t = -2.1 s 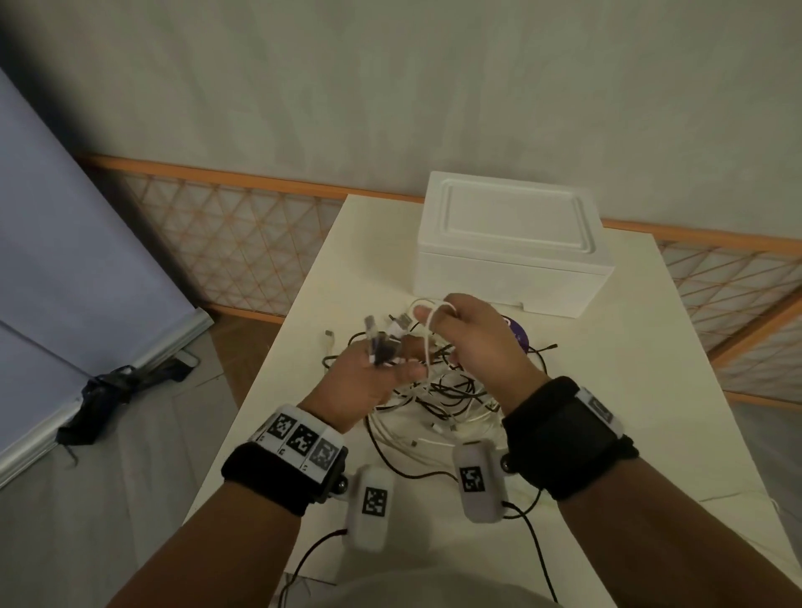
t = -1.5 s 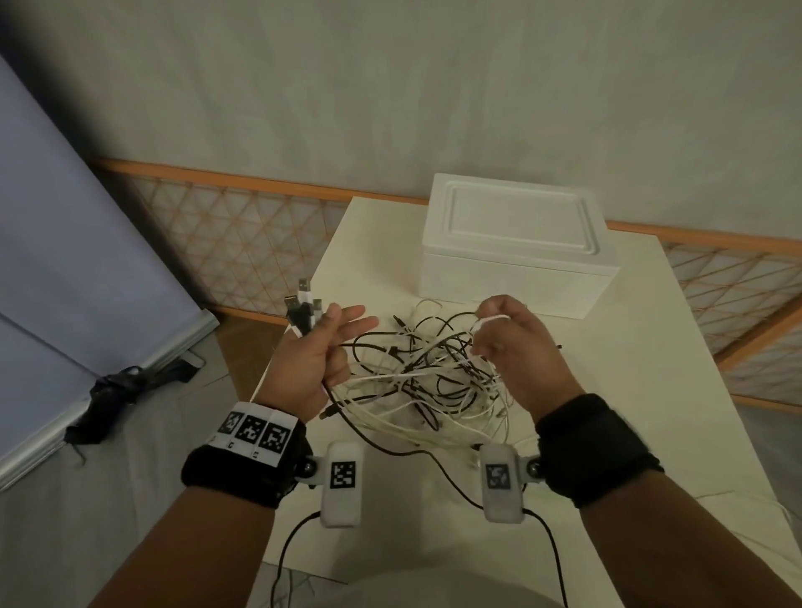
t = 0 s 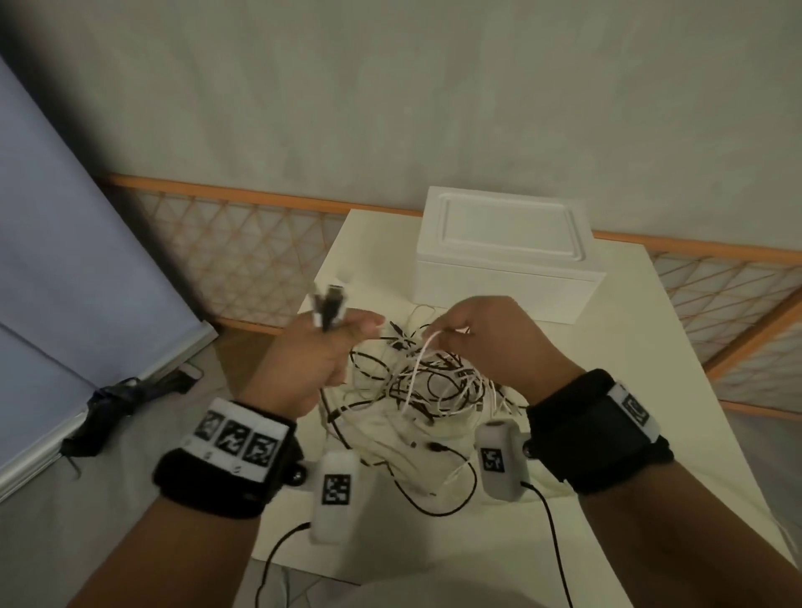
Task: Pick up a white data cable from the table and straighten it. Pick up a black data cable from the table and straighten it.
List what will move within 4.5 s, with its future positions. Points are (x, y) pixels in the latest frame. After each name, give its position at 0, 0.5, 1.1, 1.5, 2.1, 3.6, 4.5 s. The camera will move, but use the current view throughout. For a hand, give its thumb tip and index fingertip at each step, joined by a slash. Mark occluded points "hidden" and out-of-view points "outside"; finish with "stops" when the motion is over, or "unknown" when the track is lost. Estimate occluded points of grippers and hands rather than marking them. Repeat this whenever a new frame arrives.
bundle of black and white data cables: (330, 313) (405, 314) (400, 316) (372, 304) (270, 271) (387, 283) (294, 226)
white data cable: (424, 349) (439, 333) (422, 343) (392, 345) (370, 307) (290, 341) (241, 334)
left hand: (376, 320)/(384, 321) (444, 335)/(438, 337) (424, 309)/(432, 296) (401, 302)/(408, 294) (315, 263)/(317, 264) (415, 279)/(420, 280) (336, 212)/(338, 216)
right hand: (425, 336)/(422, 335) (432, 325)/(435, 313) (420, 338)/(419, 303) (458, 354)/(444, 336) (491, 376)/(499, 362) (415, 350)/(420, 333) (445, 357)/(461, 379)

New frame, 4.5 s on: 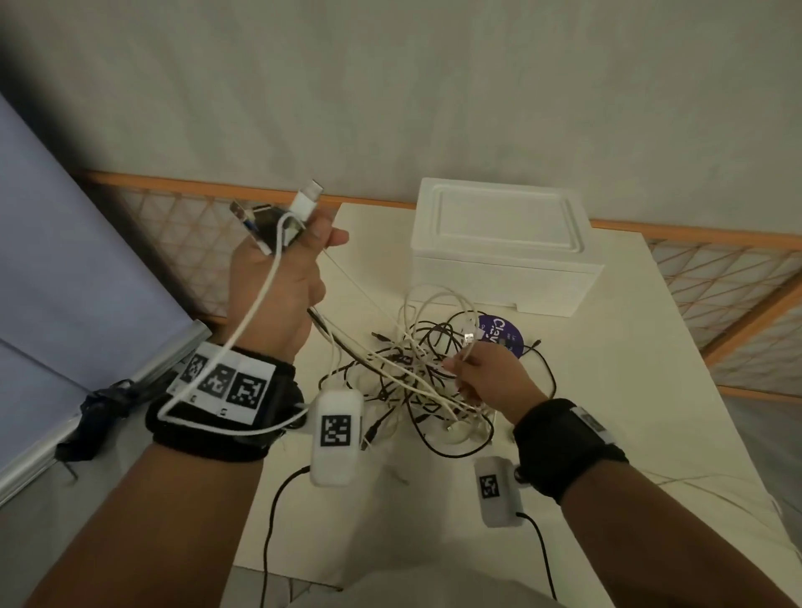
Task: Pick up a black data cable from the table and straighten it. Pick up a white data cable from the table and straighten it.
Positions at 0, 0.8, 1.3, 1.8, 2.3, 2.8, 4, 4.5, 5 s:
bundle of black and white data cables: (276, 229) (336, 293) (377, 390) (322, 374) (319, 365) (362, 433) (364, 415) (385, 402) (379, 369)
white data cable: (226, 345) (217, 413) (531, 306) (496, 481) hidden hidden hidden hidden hidden
white data cable: hidden hidden hidden hidden hidden hidden hidden (498, 363) (476, 334)
left hand: (321, 214)/(324, 217) (385, 287)/(393, 280) (410, 396)/(400, 399) (345, 371)/(346, 385) (344, 341)/(352, 392) (315, 363)/(315, 408) (388, 403)/(393, 430) (409, 394)/(414, 412) (417, 377)/(393, 387)
right hand: (441, 358)/(459, 380) (413, 366)/(408, 369) (488, 279)/(483, 290) (544, 319)/(527, 314) (344, 448)/(361, 390) (435, 458)/(442, 466) (466, 426)/(460, 421) (512, 361)/(500, 362) (488, 350)/(489, 345)

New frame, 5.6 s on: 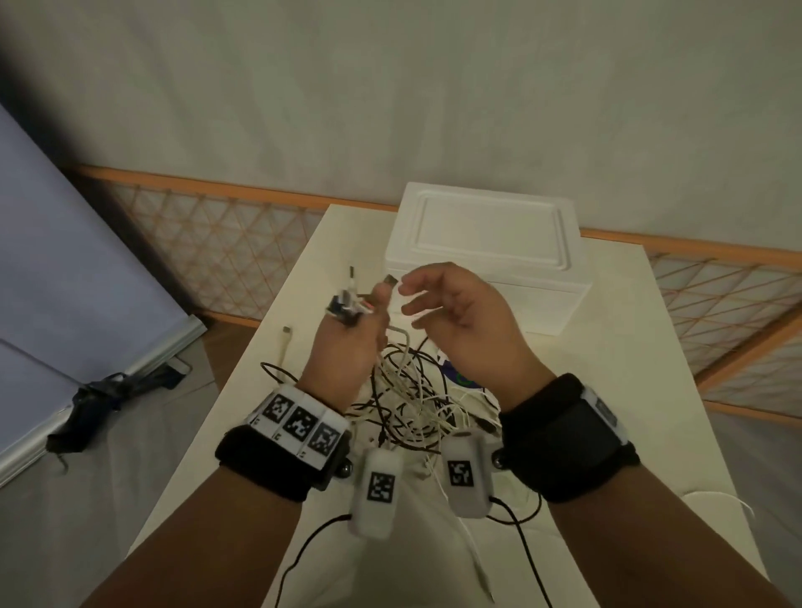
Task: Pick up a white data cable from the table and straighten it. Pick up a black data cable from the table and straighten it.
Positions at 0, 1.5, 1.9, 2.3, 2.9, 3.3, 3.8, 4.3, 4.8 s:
bundle of black and white data cables: (347, 308) (244, 330) (313, 377) (225, 376) (342, 367) (311, 320) (349, 380) (271, 388) (297, 446)
white data cable: (399, 331) (332, 367) (360, 251) (486, 296) (456, 257) (423, 376) (533, 300) (556, 411) hidden
left hand: (395, 281)/(376, 308) (298, 313)/(309, 306) (349, 376)/(349, 381) (250, 358)/(265, 378) (376, 368)/(377, 365) (356, 318)/(367, 315) (381, 387)/(390, 376) (300, 373)/(285, 417) (228, 346)/(229, 409)
right hand: (422, 324)/(399, 284) (361, 376)/(353, 379) (398, 275)/(381, 290) (542, 265)/(518, 275) (487, 279)/(492, 260) (329, 389)/(340, 398) (433, 311)/(415, 326) (573, 433)/(575, 385) (432, 496)/(437, 492)

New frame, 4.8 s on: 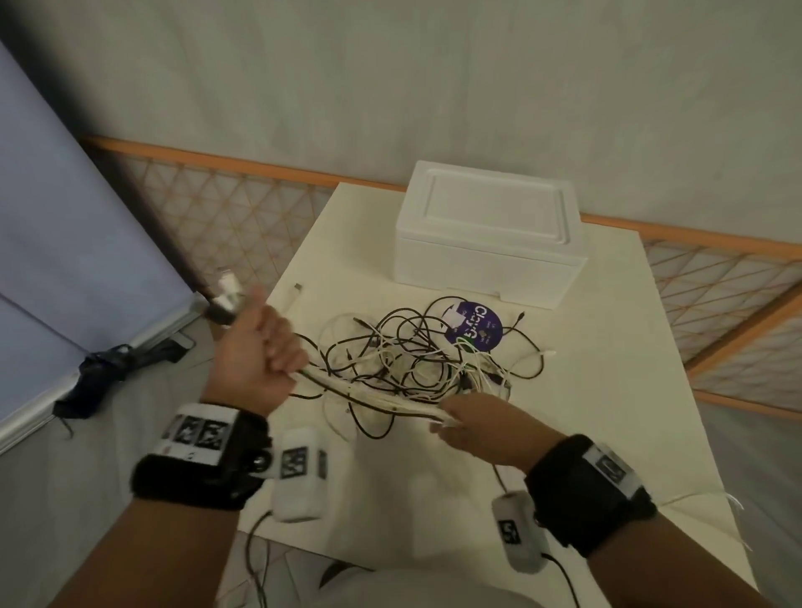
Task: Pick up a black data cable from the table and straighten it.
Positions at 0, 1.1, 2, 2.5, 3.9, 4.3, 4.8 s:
bundle of black and white data cables: (320, 377) (343, 346) (299, 299) (376, 318) (357, 301) (362, 337) (353, 329)
white data cable: hidden (462, 372) (400, 353) (383, 333) (482, 234) (469, 296) (415, 355)
left hand: (260, 284)/(263, 337) (372, 340)/(389, 352) (324, 287)/(331, 310) (411, 323)/(406, 328) (393, 300)/(409, 299) (392, 353)/(397, 342) (384, 330)/(392, 331)
right hand: (438, 431)/(442, 430) (464, 378)/(463, 370) (430, 368)/(429, 371) (417, 304)/(406, 300) (379, 360)/(370, 356) (392, 332)/(385, 332) (372, 370)/(372, 375)

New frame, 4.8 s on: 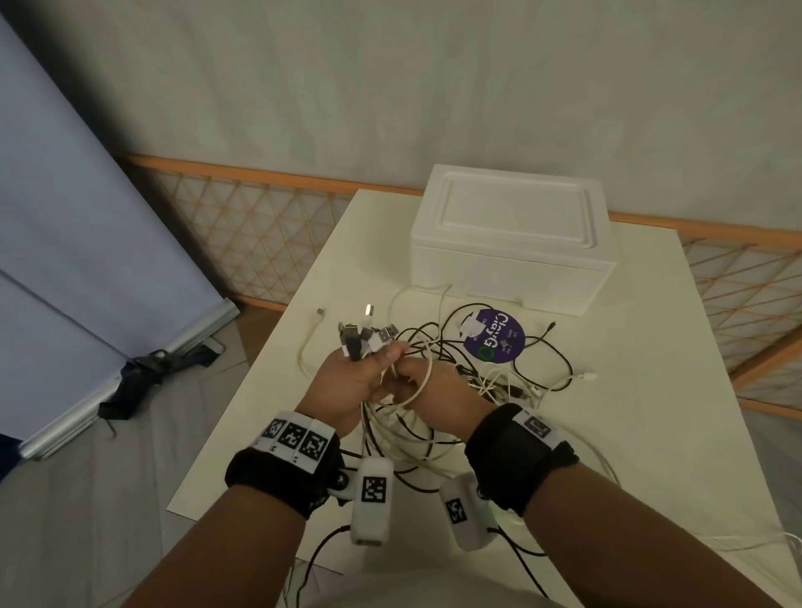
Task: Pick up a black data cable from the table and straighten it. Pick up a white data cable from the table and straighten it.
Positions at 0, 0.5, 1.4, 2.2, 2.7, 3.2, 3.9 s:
bundle of black and white data cables: (363, 343) (372, 364) (301, 363) (277, 422) (227, 435) (254, 428) (262, 329)
white data cable: (427, 370) (430, 309) (619, 325) hidden hidden hidden hidden
black data cable: (282, 437) (282, 437) (282, 437) (282, 437) (282, 437) (290, 393) (308, 365)
left hand: (395, 345)/(403, 345) (405, 380)/(400, 383) (322, 359)/(324, 386) (229, 338)/(223, 381) (258, 423)/(233, 458) (283, 425)/(292, 452) (273, 306)/(296, 322)
right hand: (384, 385)/(385, 390) (405, 358)/(389, 362) (574, 263)/(559, 265) (400, 443)/(398, 435) (416, 513)/(451, 471) (318, 405)/(325, 421) (385, 344)/(378, 341)

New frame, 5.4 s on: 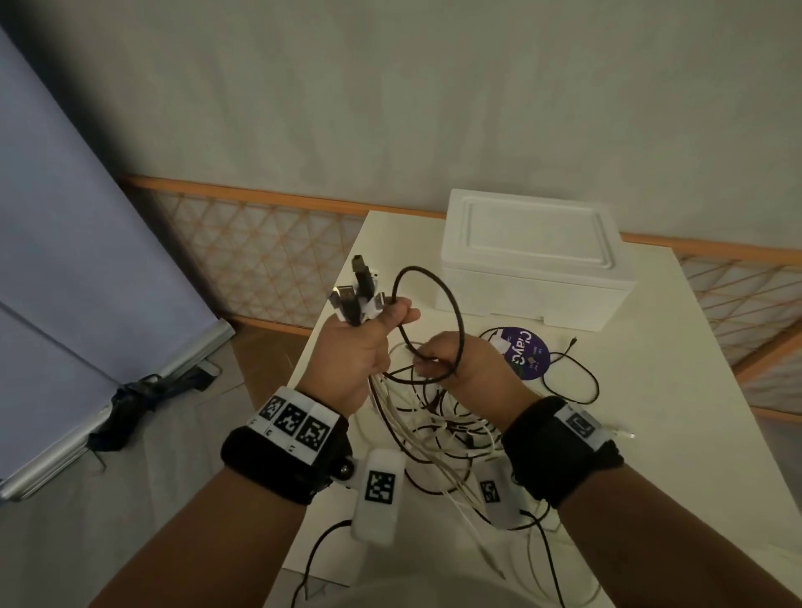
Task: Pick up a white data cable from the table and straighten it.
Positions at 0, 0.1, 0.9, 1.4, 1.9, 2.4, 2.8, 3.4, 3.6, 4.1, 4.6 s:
bundle of black and white data cables: (358, 308) (364, 304) (398, 301) (453, 316) (443, 311) (459, 333) (437, 328) (450, 312) (457, 335) (422, 344) (411, 362)
black data cable: (451, 301) (462, 300) (498, 312) (540, 303) (547, 248) (558, 225) (614, 236) (524, 251) (535, 215) (617, 177) (651, 210)
left hand: (397, 304)/(403, 306) (402, 300)/(409, 301) (434, 301)/(451, 296) (488, 319)/(484, 319) (481, 318)/(486, 318) (488, 340)/(490, 338) (472, 331)/(468, 326) (491, 317)/(487, 305) (487, 341)/(486, 327) (442, 351)/(434, 355) (431, 367)/(419, 381)
right hand: (413, 364)/(415, 363) (436, 363)/(436, 365) (481, 301)/(469, 309) (508, 268)/(488, 271) (478, 334)/(470, 337) (522, 273)/(520, 283) (547, 261)/(540, 268) (476, 345)/(468, 346) (501, 287)/(489, 290) (582, 234)/(564, 219) (619, 240)/(601, 231)

